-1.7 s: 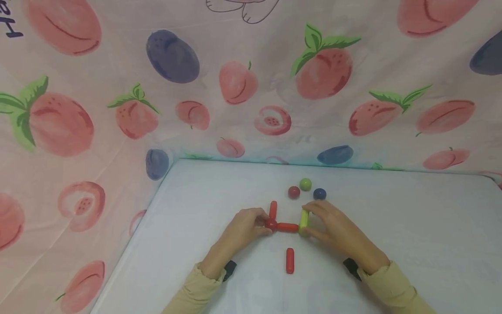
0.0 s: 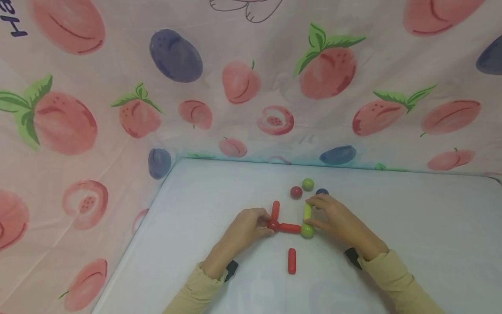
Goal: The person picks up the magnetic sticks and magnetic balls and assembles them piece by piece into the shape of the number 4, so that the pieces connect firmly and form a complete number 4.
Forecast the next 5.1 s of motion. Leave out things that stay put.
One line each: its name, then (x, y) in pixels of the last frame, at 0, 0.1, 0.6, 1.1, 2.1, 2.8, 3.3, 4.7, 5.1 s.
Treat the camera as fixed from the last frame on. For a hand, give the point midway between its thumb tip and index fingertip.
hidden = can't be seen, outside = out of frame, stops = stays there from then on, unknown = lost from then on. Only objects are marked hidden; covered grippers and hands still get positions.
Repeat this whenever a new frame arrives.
right hand: (307, 214) (308, 214) (307, 214) (307, 214) (307, 214) (307, 214) (306, 210) (296, 198) (295, 198)

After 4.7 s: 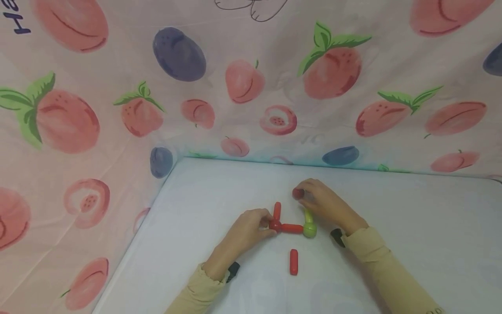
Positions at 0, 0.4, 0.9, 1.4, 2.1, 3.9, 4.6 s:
red magnetic ball: (298, 194) (297, 194) (297, 194) (296, 193) (288, 191) (278, 196) (278, 198)
right hand: (299, 198) (297, 198) (295, 198) (294, 197) (287, 194) (278, 198) (279, 198)

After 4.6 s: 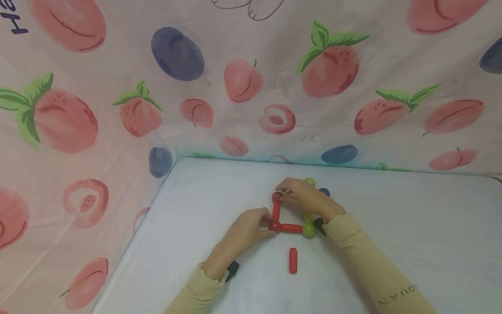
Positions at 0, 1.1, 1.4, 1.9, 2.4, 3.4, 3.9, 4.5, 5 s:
left hand: (276, 228) (289, 223) (294, 224) (299, 226) (303, 227) (310, 230) stops
right hand: (278, 197) (302, 190) (305, 188) (309, 187) (312, 185) (312, 185) (311, 184) (309, 186) (307, 190)

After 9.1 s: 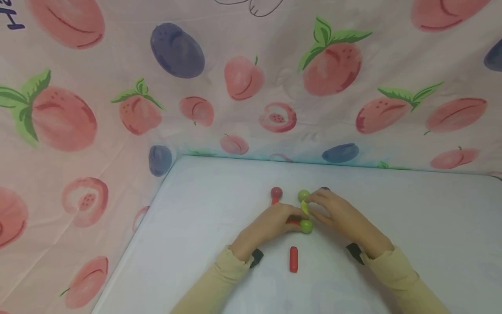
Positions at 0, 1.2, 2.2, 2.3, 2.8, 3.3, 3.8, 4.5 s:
red magnetic stick: (294, 259) (294, 259) (294, 259) (294, 259) (294, 259) (294, 259) (295, 258) (301, 247)
right hand: (309, 209) (305, 233) (295, 254) (295, 255) (293, 260) (294, 260) (294, 259) (300, 246)

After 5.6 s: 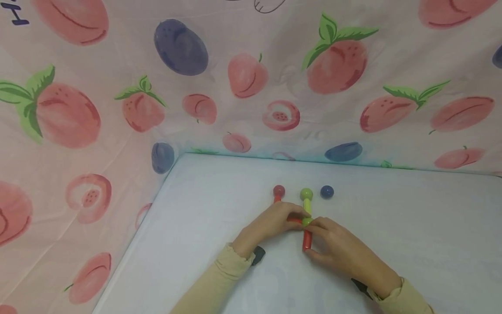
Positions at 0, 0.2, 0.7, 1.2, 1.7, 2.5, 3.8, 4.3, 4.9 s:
right hand: (307, 241) (306, 241) (305, 240) (306, 239) (309, 237) (316, 231) (324, 206) (324, 200) (326, 197)

